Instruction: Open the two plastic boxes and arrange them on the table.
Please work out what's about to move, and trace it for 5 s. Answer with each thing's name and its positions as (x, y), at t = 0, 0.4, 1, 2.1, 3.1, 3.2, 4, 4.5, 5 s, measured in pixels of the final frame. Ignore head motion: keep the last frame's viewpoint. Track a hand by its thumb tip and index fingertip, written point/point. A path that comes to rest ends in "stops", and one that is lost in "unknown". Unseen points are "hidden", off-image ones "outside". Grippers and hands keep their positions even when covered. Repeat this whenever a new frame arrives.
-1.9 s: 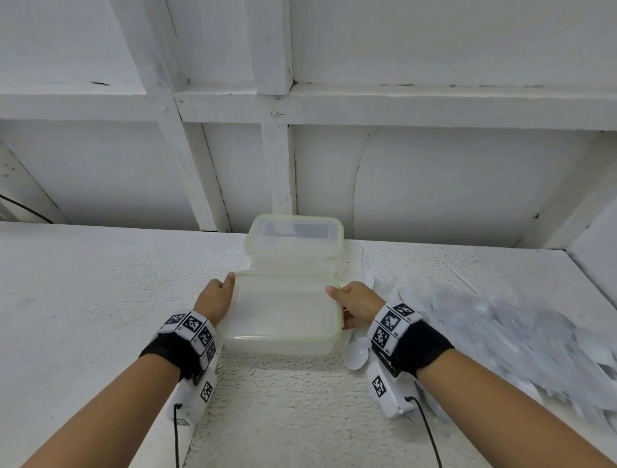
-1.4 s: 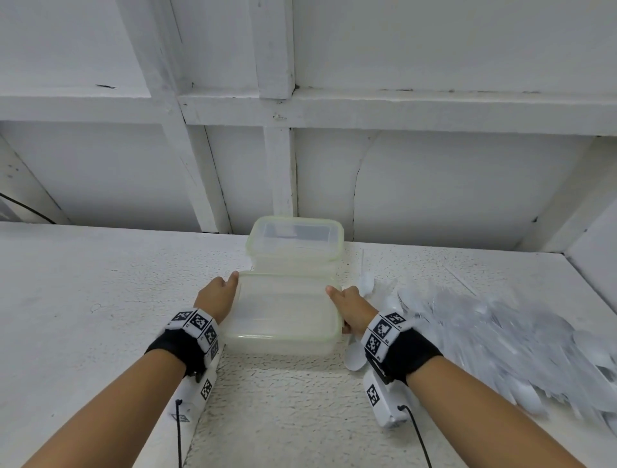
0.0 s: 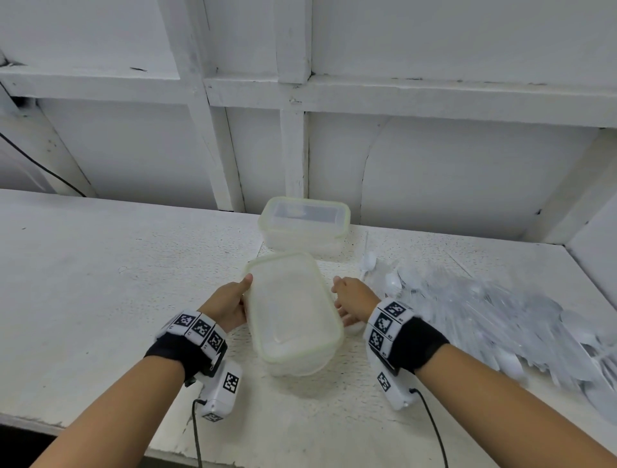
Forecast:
large clear plastic box: (294, 323) (294, 323) (294, 336) (290, 292) (286, 295) (285, 293) (288, 288) (293, 281) (293, 281)
large green-rimmed lid: (292, 307) (291, 307) (285, 287) (300, 319) (291, 313) (289, 309) (290, 307) (295, 301) (295, 301)
left hand: (251, 277)/(265, 290) (254, 275)/(252, 291) (258, 248)/(259, 259) (251, 285)/(255, 283) (231, 265)/(242, 280) (227, 271)/(238, 287) (230, 276)/(236, 285) (257, 204)/(258, 207) (265, 213)/(267, 217)
right hand: (336, 275)/(331, 292) (328, 273)/(329, 287) (269, 300)/(286, 263) (342, 275)/(327, 285) (333, 305)/(343, 282) (336, 295)/(344, 280) (350, 279)/(353, 287) (346, 214)/(350, 218) (342, 220)/(345, 221)

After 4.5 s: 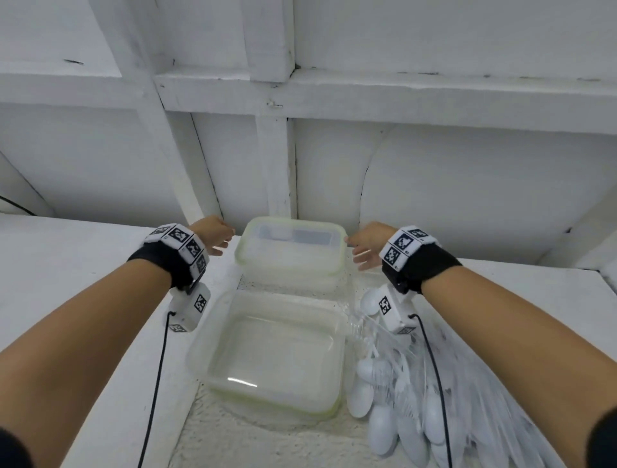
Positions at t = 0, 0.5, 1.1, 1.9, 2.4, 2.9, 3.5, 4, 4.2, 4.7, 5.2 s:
small clear plastic box: (293, 262) (292, 259) (291, 262) (290, 262) (290, 262) (281, 265) stops
small green-rimmed lid: (292, 246) (292, 245) (290, 249) (289, 250) (289, 249) (280, 253) (277, 253) (278, 254) (276, 256) (278, 260) (271, 219)
left hand: (233, 231)/(234, 233) (244, 239)/(247, 243) (247, 247)/(249, 248) (246, 237)/(252, 248) (254, 225)/(236, 246) (245, 258)/(241, 285) (242, 264)/(246, 275) (243, 264)/(247, 273) (242, 266)/(246, 276) (241, 266)/(242, 277) (242, 196)/(252, 211)
right hand: (342, 243)/(347, 246) (338, 248)/(341, 249) (338, 246)/(343, 250) (337, 246)/(346, 247) (337, 247)/(345, 248) (324, 266)/(323, 270) (317, 270)/(317, 276) (306, 223)/(314, 243) (293, 237)/(308, 251) (296, 237)/(305, 244) (290, 239)/(285, 218)

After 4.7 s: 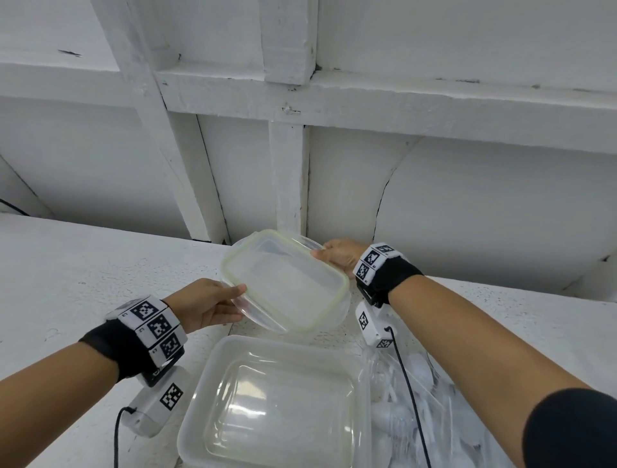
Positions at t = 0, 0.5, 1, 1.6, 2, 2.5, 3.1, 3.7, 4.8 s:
large clear plastic box: (278, 405) (278, 405) (278, 405) (278, 405) (278, 405) (278, 405) (278, 405) (276, 416) (267, 380)
large green-rimmed lid: (282, 417) (282, 417) (282, 417) (282, 417) (282, 417) (282, 417) (282, 417) (277, 435) (270, 402)
small clear plastic box: (286, 288) (285, 292) (286, 283) (283, 272) (295, 281) (293, 285) (293, 275) (293, 281) (293, 281)
small green-rimmed lid: (285, 280) (281, 239) (349, 243) (297, 300) (294, 301) (291, 301) (291, 291) (291, 296) (291, 296)
left hand: (244, 287)/(245, 299) (250, 212)/(260, 227) (229, 256)/(230, 262) (224, 240)/(228, 246) (243, 248)/(243, 256) (244, 246)/(247, 262) (234, 254)/(234, 267) (225, 350)/(226, 370) (219, 315)/(212, 339)
right hand: (306, 254)/(315, 262) (302, 264)/(297, 238) (386, 237)/(373, 221) (337, 251)/(324, 267) (355, 256)/(353, 273) (351, 280)/(362, 288) (351, 264)/(355, 272) (363, 385)/(357, 394) (349, 357)/(346, 361)

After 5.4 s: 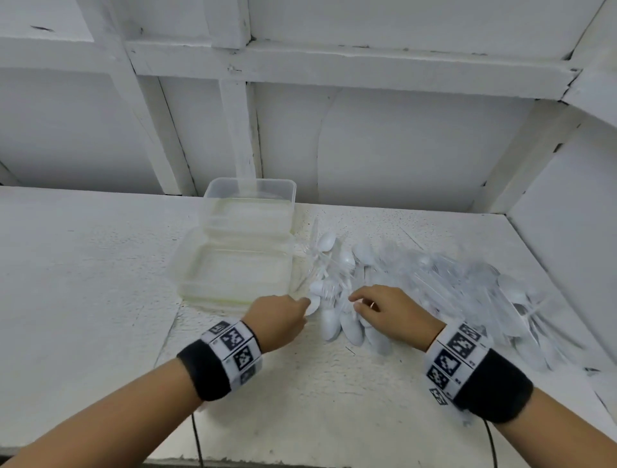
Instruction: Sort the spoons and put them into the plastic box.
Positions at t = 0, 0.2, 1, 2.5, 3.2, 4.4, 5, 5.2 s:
bunch of white plastic spoons: (311, 305) (312, 301) (303, 282) (351, 322) (309, 268) (358, 340) (364, 350) (362, 347)
handful of white plastic spoons: hidden hidden hidden (412, 296) (351, 335) (446, 233) (429, 262) (426, 270)
left hand: (305, 312)/(302, 300) (297, 305)/(295, 304) (291, 252)/(295, 263) (353, 319)/(357, 311) (306, 277)/(319, 279) (355, 351)/(372, 324) (357, 349)/(360, 342) (354, 341)/(352, 339)
right hand: (354, 301)/(346, 296) (352, 314)/(343, 307) (347, 346)/(331, 330) (408, 307)/(397, 288) (357, 330)/(340, 309) (442, 228)/(430, 225) (422, 268)/(416, 265) (416, 272)/(399, 262)

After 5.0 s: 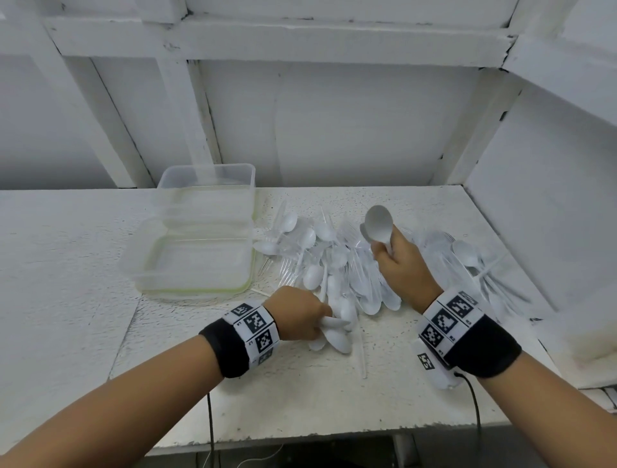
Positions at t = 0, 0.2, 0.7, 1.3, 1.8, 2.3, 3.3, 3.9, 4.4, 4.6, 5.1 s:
bunch of white plastic spoons: (328, 323) (325, 321) (257, 244) (247, 267) (258, 262) (263, 254) (269, 260) (275, 273) (258, 253) (259, 253) (275, 268)
handful of white plastic spoons: (380, 232) (378, 240) (327, 287) (298, 319) (303, 236) (304, 224) (299, 240) (316, 242) (324, 242) (315, 247) (310, 250)
left hand: (320, 323)/(324, 316) (316, 316)/(316, 315) (267, 237)/(268, 257) (257, 259)/(259, 269) (264, 257)/(270, 251) (268, 246)/(277, 237) (283, 249)/(300, 248) (290, 269)/(309, 275) (268, 240)/(276, 254) (273, 242)/(276, 256) (278, 256)/(282, 257)
right hand: (374, 238)/(368, 236) (369, 243)/(353, 234) (334, 294)/(334, 292) (313, 306)/(293, 296) (289, 249)/(295, 242) (285, 226)/(292, 245) (289, 236)/(294, 241) (298, 234)/(301, 245) (314, 232)/(317, 241) (303, 240)/(307, 249) (297, 245)/(301, 253)

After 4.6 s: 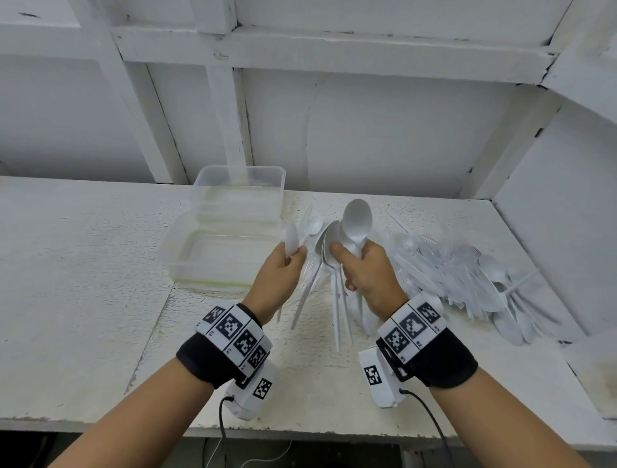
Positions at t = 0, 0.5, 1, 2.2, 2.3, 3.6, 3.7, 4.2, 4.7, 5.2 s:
bunch of white plastic spoons: (290, 251) (304, 266) (318, 278) (289, 280) (301, 282) (256, 234) (249, 230) (241, 222) (213, 251) (203, 264)
handful of white plastic spoons: (344, 249) (340, 252) (331, 250) (315, 263) hidden hidden hidden hidden hidden hidden
left hand: (304, 242)/(306, 255) (307, 255)/(311, 256) (305, 242)/(334, 250) (288, 240)/(297, 243) (288, 232)/(311, 247) (245, 208)/(249, 222) (237, 203)/(243, 214) (227, 197)/(236, 211) (179, 222)/(176, 227) (169, 230)/(176, 230)
right hand: (333, 241)/(337, 251) (327, 246)/(331, 254) (311, 246)/(321, 247) (314, 250)/(317, 249) (303, 252)/(310, 257) (266, 247)/(261, 223) (257, 245)/(253, 219) (252, 228)/(247, 218) (227, 248)/(222, 244) (216, 261)/(216, 259)

